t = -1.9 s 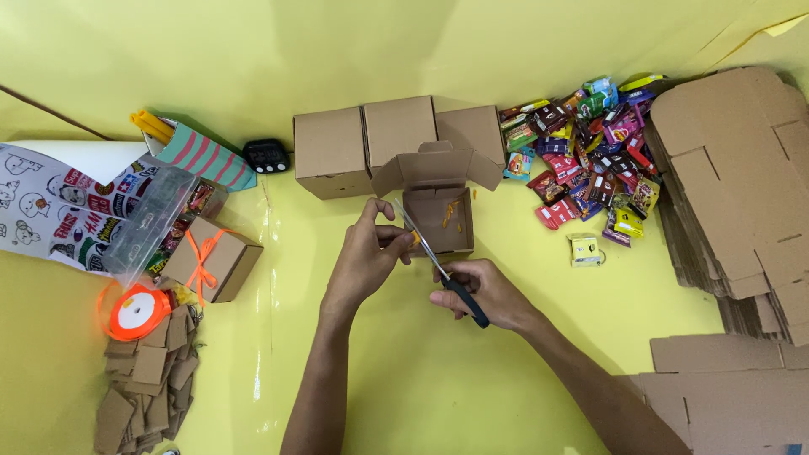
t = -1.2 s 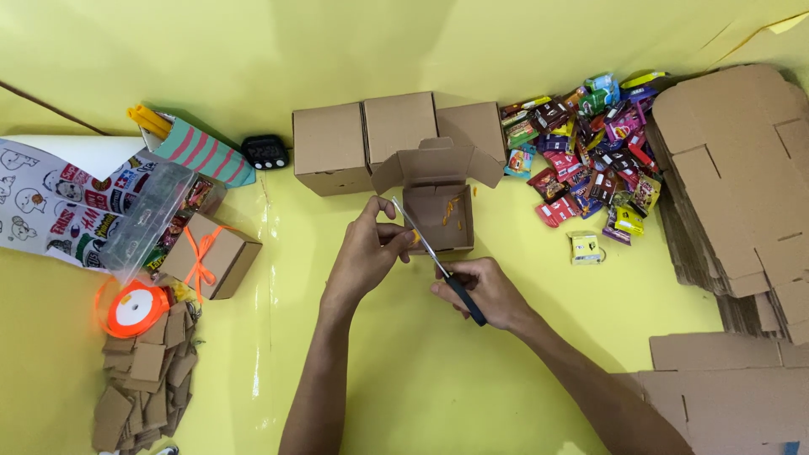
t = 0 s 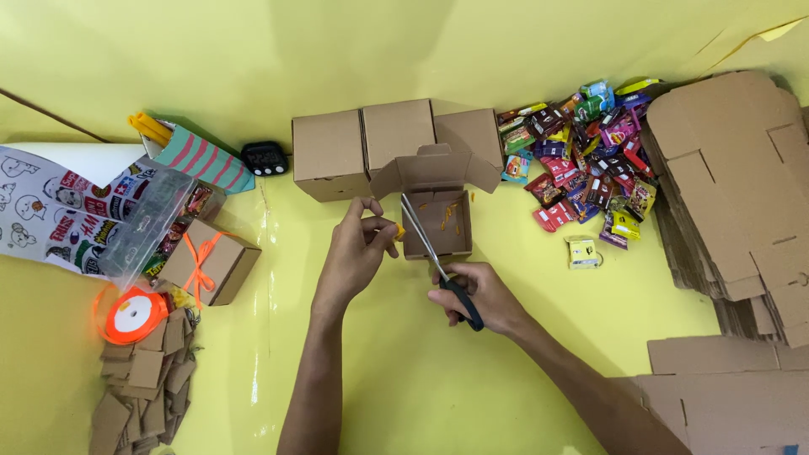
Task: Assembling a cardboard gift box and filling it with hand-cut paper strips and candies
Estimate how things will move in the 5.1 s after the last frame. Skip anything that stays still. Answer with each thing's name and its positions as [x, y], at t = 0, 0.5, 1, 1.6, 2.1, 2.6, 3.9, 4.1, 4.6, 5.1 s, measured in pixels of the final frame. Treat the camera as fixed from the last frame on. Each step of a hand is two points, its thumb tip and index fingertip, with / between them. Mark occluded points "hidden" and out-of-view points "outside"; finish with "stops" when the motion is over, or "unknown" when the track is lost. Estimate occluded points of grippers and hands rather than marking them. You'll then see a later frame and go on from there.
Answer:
left hand: [391, 231]/[383, 216] [402, 240]/[389, 228] [404, 242]/[392, 230] [411, 241]/[401, 222] [405, 243]/[397, 223] [408, 244]/[401, 226] [399, 240]/[404, 231] [397, 236]/[407, 230] [401, 238]/[395, 218] [399, 239]/[392, 219]

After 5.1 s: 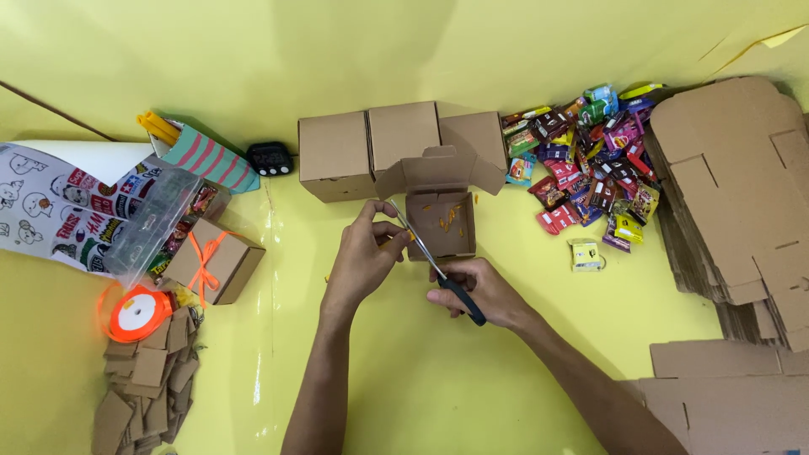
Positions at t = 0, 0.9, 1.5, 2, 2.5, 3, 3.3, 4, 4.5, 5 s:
left hand: [405, 239]/[398, 219] [405, 234]/[416, 238] [412, 237]/[422, 246] [414, 238]/[424, 247] [411, 242]/[417, 256] [409, 243]/[418, 253] stops
right hand: [429, 296]/[425, 280] [439, 286]/[435, 276] [440, 292]/[433, 277] [439, 290]/[435, 285] [441, 292]/[436, 291] [440, 293]/[437, 291] [440, 294]/[436, 289] [433, 300]/[433, 286] [432, 297]/[434, 288] [437, 295]/[435, 296]

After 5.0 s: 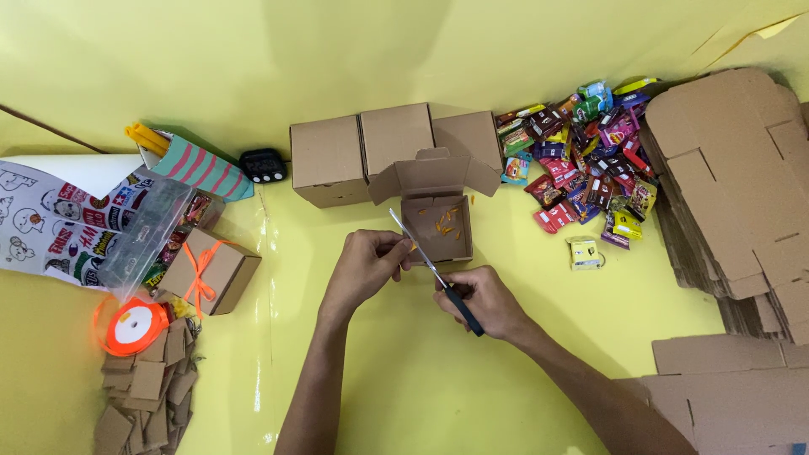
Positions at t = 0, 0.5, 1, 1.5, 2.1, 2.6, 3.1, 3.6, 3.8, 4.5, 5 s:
black-handled scissors: [440, 281] [440, 279] [420, 278] [375, 282] [337, 281] stops
folded yellow-orange paper strip: [411, 246] [410, 250] [360, 284] [331, 286] [325, 288] [321, 299] stops
left hand: [408, 247]/[416, 253] [405, 251]/[416, 255] [378, 241]/[390, 245] [333, 239]/[337, 238] [332, 265]/[327, 262] [321, 273]/[305, 260] [408, 223]/[391, 217] [413, 208]/[397, 199] [403, 205]/[394, 200] [407, 207]/[404, 216] [406, 207]/[403, 215]
right hand: [435, 300]/[432, 300] [438, 301]/[436, 301] [417, 307]/[415, 285] [394, 314]/[376, 280] [350, 313]/[357, 304] [361, 285]/[366, 294] [496, 215]/[493, 210] [473, 197]/[488, 206] [492, 235]/[495, 243] [433, 224]/[423, 222] [444, 245]/[437, 226]

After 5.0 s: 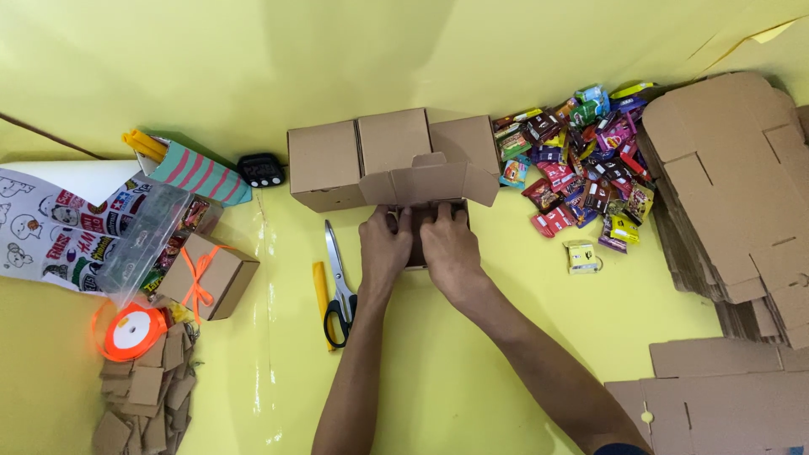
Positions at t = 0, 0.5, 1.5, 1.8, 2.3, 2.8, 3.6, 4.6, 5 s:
left hand: [405, 210]/[403, 217] [406, 213]/[401, 209] [405, 205]/[421, 220] [395, 202]/[413, 216] [409, 213]/[417, 207] [417, 239]/[422, 238] [427, 230]/[429, 224] [429, 295]/[438, 292] [413, 258]/[399, 250]
right hand: [443, 247]/[436, 228] [422, 234]/[420, 236] [427, 233]/[423, 235] [429, 231]/[426, 233] [444, 268]/[437, 274] [457, 234]/[465, 238] [458, 229]/[455, 240] [447, 246]/[450, 251] [453, 258]/[443, 262]

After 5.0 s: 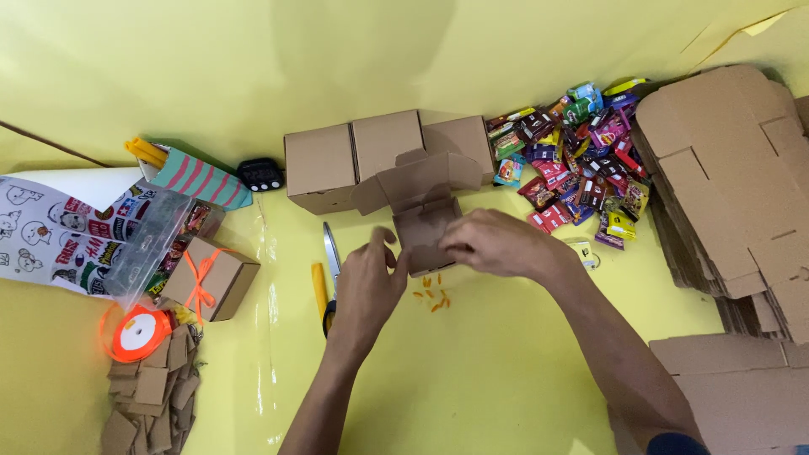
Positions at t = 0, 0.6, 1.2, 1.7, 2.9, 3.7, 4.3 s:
left hand: [406, 253]/[393, 246] [395, 235]/[390, 229] [394, 236]/[393, 232] [403, 227]/[391, 224] [424, 220]/[420, 206] [407, 220]/[417, 214] [404, 221]/[416, 211]
right hand: [445, 252]/[436, 257] [435, 224]/[439, 238] [425, 225]/[420, 230] [428, 264]/[429, 269] [433, 211]/[425, 210] [438, 197]/[426, 208] [411, 216]/[405, 210]

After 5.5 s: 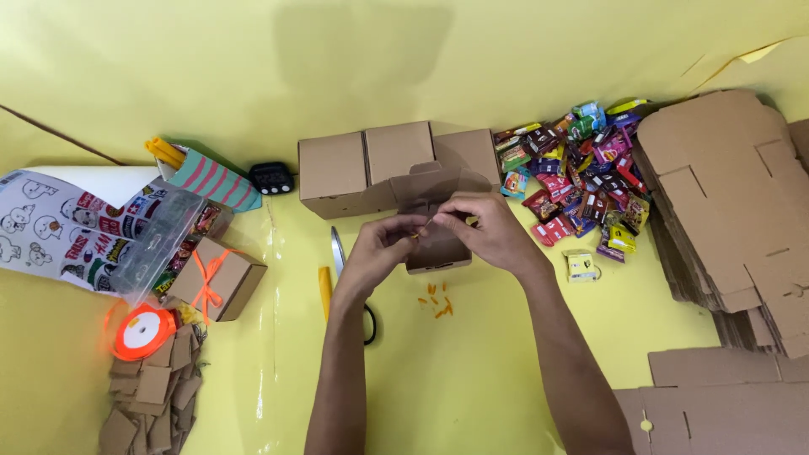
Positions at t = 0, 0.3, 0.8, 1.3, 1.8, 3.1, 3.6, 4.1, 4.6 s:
left hand: [418, 241]/[428, 220] [419, 232]/[426, 229] [422, 241]/[430, 236] [413, 249]/[428, 224] [414, 241]/[422, 237] [431, 229]/[424, 200] [414, 240]/[420, 244] [416, 233]/[420, 236] [408, 238]/[412, 245]
right hand: [437, 215]/[433, 223] [439, 211]/[435, 222] [428, 231]/[415, 228] [440, 218]/[425, 216] [446, 216]/[426, 214] [434, 225]/[417, 222] [441, 218]/[429, 210] [424, 235]/[411, 229] [444, 221]/[430, 219]

